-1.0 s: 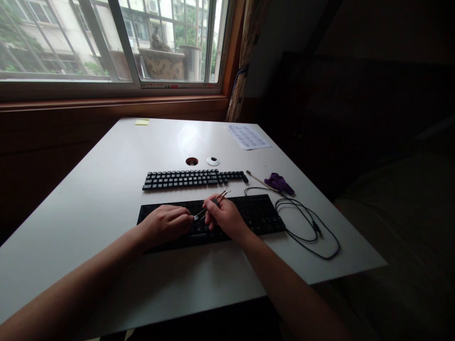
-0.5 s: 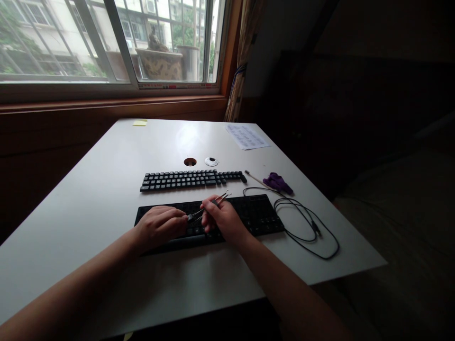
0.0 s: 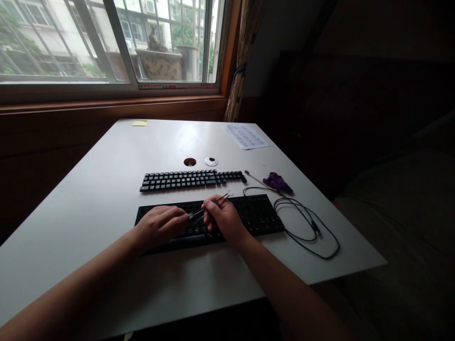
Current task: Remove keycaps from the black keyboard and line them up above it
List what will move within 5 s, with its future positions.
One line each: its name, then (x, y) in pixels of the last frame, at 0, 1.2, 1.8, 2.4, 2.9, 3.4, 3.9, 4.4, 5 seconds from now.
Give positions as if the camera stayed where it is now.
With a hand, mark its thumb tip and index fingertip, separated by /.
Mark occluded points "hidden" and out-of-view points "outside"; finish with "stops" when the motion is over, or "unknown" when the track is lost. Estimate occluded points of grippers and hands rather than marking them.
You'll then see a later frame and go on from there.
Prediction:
metal keycap puller: (209, 207) (211, 222) (227, 202) (237, 190) (240, 191) (236, 195) (233, 192) stops
black keycap: (191, 218) (194, 218) (230, 188) (231, 188) (231, 188) (229, 186) (229, 183) (228, 183) (226, 182)
left hand: (186, 224)/(189, 219) (186, 225)/(192, 220) (186, 218)/(195, 212) (187, 218)/(196, 213) (185, 219)/(195, 213) stops
right hand: (207, 201)/(204, 208) (195, 225)/(193, 217) (231, 190)/(230, 187) (233, 190)/(232, 187) (240, 189)/(234, 184) (237, 192)/(231, 186) (234, 189)/(230, 181) stops

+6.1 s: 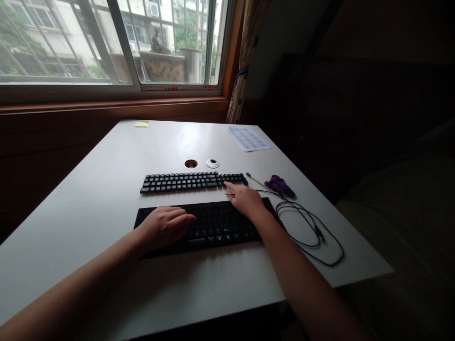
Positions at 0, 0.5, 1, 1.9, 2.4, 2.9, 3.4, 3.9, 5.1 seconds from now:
left hand: (187, 224)/(195, 220) (186, 224)/(195, 220) (186, 224)/(194, 220) (186, 224)/(194, 220) (170, 204)/(175, 199) (138, 190)/(141, 190) (140, 208)/(147, 204) (142, 211)/(144, 212) (136, 199)/(138, 203)
right hand: (231, 193)/(226, 182) (232, 191)/(229, 181) (233, 192)/(230, 182) (235, 191)/(232, 181) (258, 178)/(253, 173) (265, 180)/(262, 180) (256, 189)/(255, 189) (257, 190)/(256, 190) (261, 179)/(261, 181)

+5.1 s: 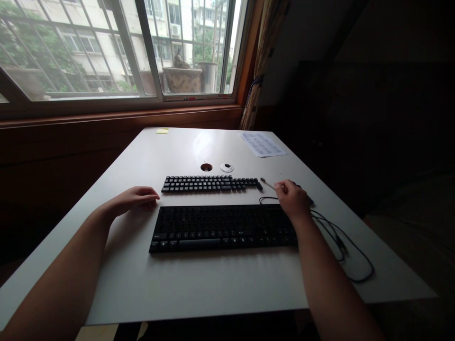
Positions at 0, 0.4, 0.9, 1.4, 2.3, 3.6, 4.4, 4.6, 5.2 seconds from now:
metal keycap puller: hidden hidden hidden hidden (266, 193) (248, 198) stops
right hand: (277, 185)/(277, 187) (276, 186)/(275, 187) (275, 187)/(273, 187) (275, 187)/(272, 188) (269, 189)/(267, 190) (251, 197)/(244, 186) (251, 197)/(244, 186) (252, 197)/(245, 186) (250, 198)/(241, 185)

